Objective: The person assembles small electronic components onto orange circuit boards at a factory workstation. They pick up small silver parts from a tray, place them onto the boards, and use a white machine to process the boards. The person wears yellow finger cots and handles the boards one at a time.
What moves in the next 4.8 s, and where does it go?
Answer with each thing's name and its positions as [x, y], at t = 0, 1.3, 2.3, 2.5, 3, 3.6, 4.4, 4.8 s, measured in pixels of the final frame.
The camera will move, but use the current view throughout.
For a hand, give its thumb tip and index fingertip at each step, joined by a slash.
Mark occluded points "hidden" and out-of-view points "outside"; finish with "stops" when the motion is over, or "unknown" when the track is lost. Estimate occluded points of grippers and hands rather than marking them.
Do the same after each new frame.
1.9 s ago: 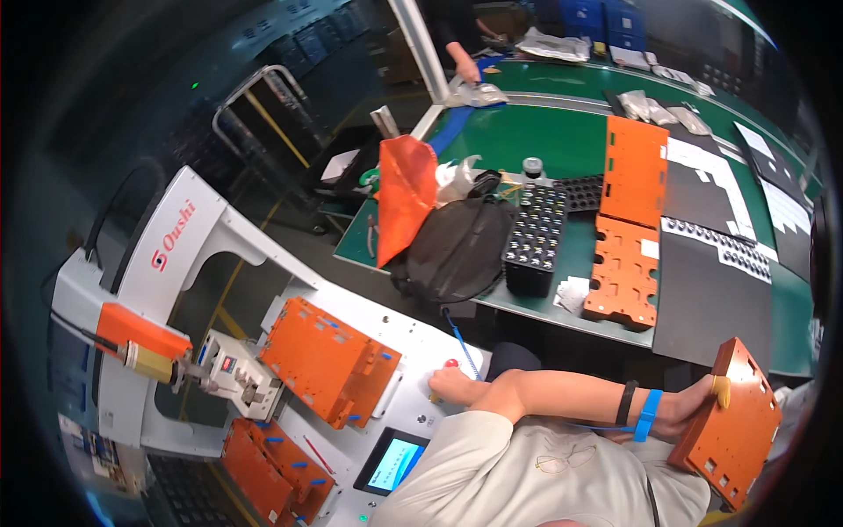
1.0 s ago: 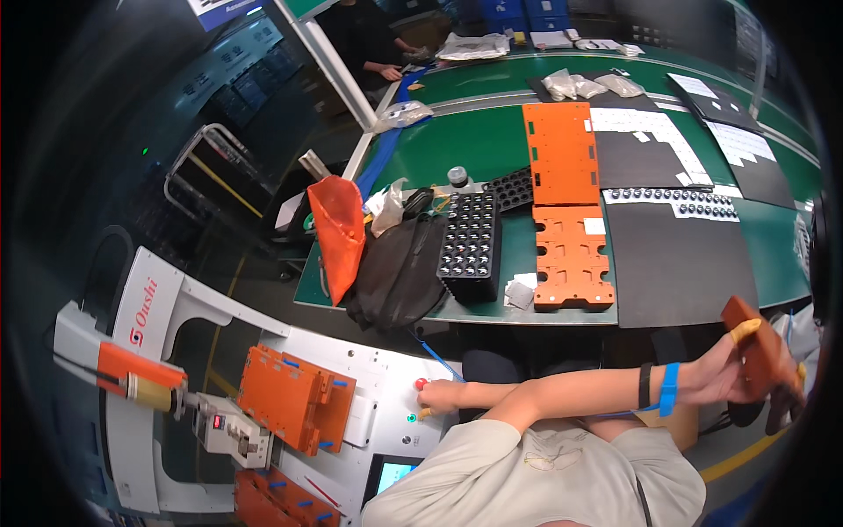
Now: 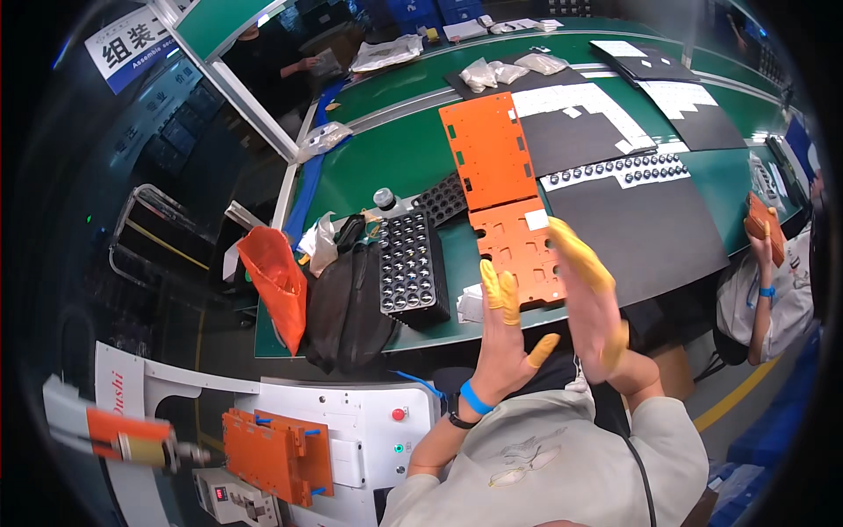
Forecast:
orange hinged fixture board: outside outside outside outside outside outside [325, 505] [486, 354]
left hand: [555, 335]/[515, 271] [389, 382]/[395, 358] outside outside outside outside [297, 502]/[287, 463] [389, 418]/[417, 372]
right hand: [614, 336]/[552, 254] [575, 236]/[571, 224] [586, 221]/[578, 210] [589, 222]/[582, 212] [585, 230]/[581, 218] [588, 226]/[582, 215] [595, 226]/[585, 212] [629, 345]/[571, 312]

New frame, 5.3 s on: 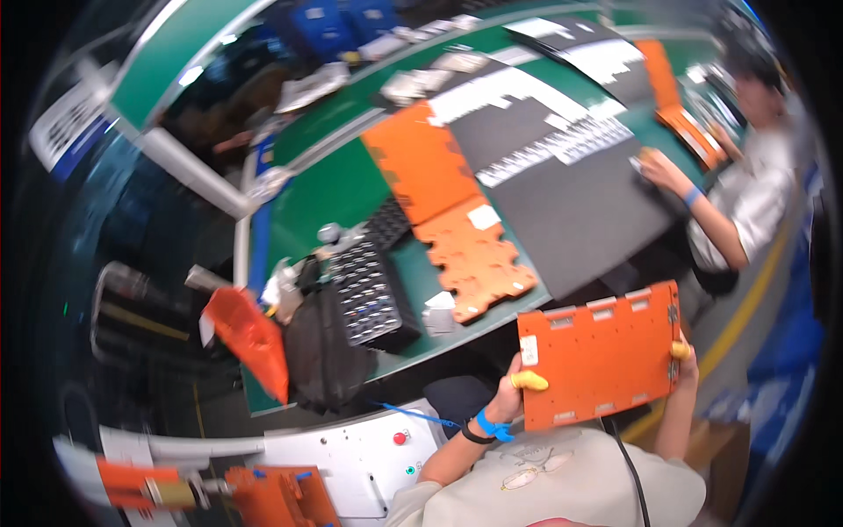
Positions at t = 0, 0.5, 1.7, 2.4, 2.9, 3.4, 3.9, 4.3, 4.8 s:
orange hinged fixture board: [599, 357] [664, 400] [649, 349] [646, 346] [647, 330] stops
left hand: [535, 378]/[545, 343] [570, 377]/[578, 383] [529, 367]/[543, 365] [553, 363]/[558, 355] [532, 361]/[541, 355] [494, 350]/[500, 341] [467, 339]/[437, 323] [479, 344]/[430, 334] [473, 344]/[428, 334]
right hand: [669, 343]/[656, 316] [683, 429]/[690, 415] [649, 369]/[642, 367] [639, 350]/[643, 347] [606, 311]/[612, 290] [515, 266]/[513, 234] [457, 289]/[456, 263] [452, 316]/[442, 297] [447, 308]/[436, 301]

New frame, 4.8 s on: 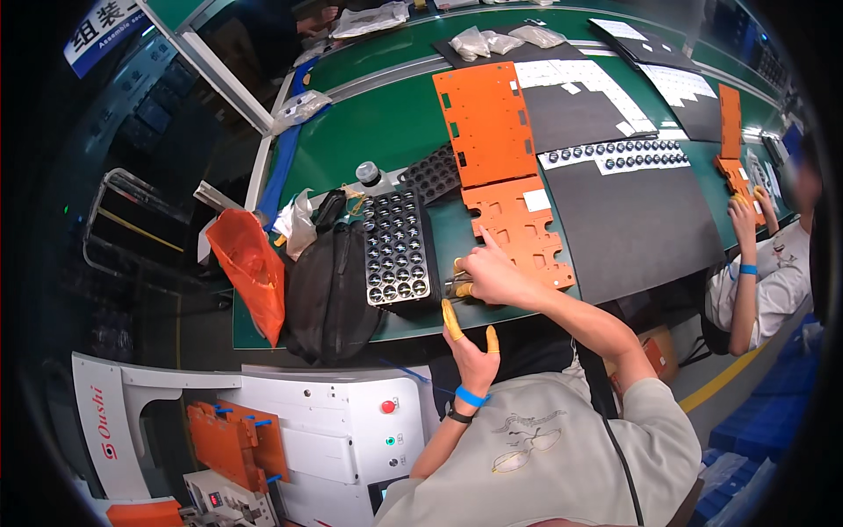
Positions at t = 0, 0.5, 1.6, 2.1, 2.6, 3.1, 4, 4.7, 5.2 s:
stack of small white and silver plates: [456, 286] [453, 330] [473, 350] [477, 347] [482, 348] [482, 327] [480, 328] [490, 332] [491, 311]
small round black lens: hidden hidden hidden [362, 223] [447, 295] [502, 307] [496, 322] [508, 328] [511, 293]
small white square plate: hidden hidden hidden hidden hidden [482, 322] [493, 321] [507, 323] [505, 290]
left hand: [491, 327]/[449, 307] [430, 320]/[460, 299] [459, 334]/[479, 323] [463, 333]/[477, 318] [463, 332]/[492, 321] [476, 326]/[492, 297] [486, 326]/[490, 284] [504, 337]/[506, 291] [511, 300]/[494, 273]
right hand: [474, 283]/[464, 273] [473, 329]/[463, 322] [363, 233]/[381, 222] [365, 231]/[379, 219] [460, 312]/[450, 286] [512, 321]/[504, 296] [509, 334]/[503, 310] [520, 339]/[511, 316] [518, 315]/[519, 289]

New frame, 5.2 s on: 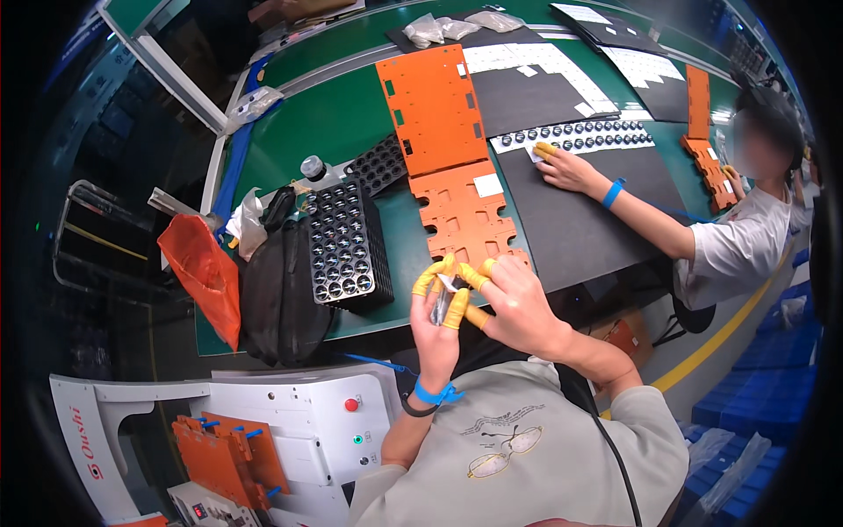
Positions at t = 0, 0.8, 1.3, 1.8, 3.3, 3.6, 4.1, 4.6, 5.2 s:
stack of small white and silver plates: [440, 303] [444, 303] [442, 323] [425, 341] [390, 329] [402, 333] [403, 314] [441, 309] [446, 315]
small white square plate: [449, 282] [496, 212] stops
small round black lens: hidden hidden hidden hidden [401, 323] [409, 329] [417, 288] hidden hidden
small white square plate: hidden hidden hidden hidden [392, 325] [404, 331] [411, 292] [520, 226] [508, 244]
left hand: [461, 291]/[443, 264] [456, 292]/[465, 271] [438, 332]/[455, 298] [408, 335]/[439, 312] [389, 340]/[388, 295] [395, 341]/[404, 300] [434, 303]/[397, 276] [467, 299]/[442, 270] [472, 321]/[465, 286]
right hand: [471, 306]/[469, 278] [503, 214]/[522, 225] [444, 232]/[466, 217] [314, 214]/[336, 197] [416, 330]/[400, 308] [422, 335]/[406, 314] [429, 312]/[417, 286] [525, 226]/[532, 226] [513, 242]/[534, 247]

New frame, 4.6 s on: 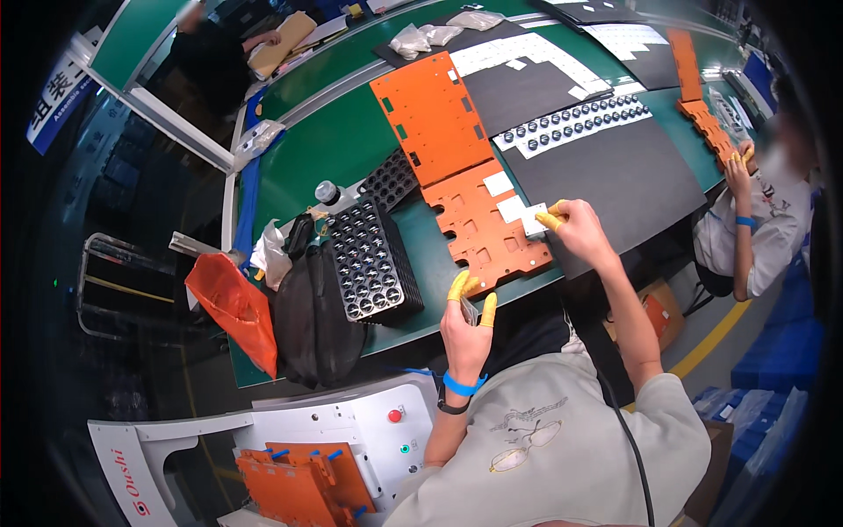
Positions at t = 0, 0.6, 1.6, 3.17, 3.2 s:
stack of small white and silver plates: [470, 311] [476, 316] [454, 333] [449, 347] [448, 346]
small white square plate: [535, 219] [526, 238] hidden [517, 243] [517, 243]
small round black lens: hidden hidden [337, 205] [455, 345] [454, 344]
left hand: [494, 298]/[466, 273] [501, 318]/[490, 285] [434, 328]/[453, 304] [452, 368]/[439, 298] [450, 365]/[438, 297]
right hand: [540, 218]/[547, 217] [530, 235]/[552, 238] [332, 225]/[333, 209] [466, 363]/[464, 332] [465, 361]/[462, 332]

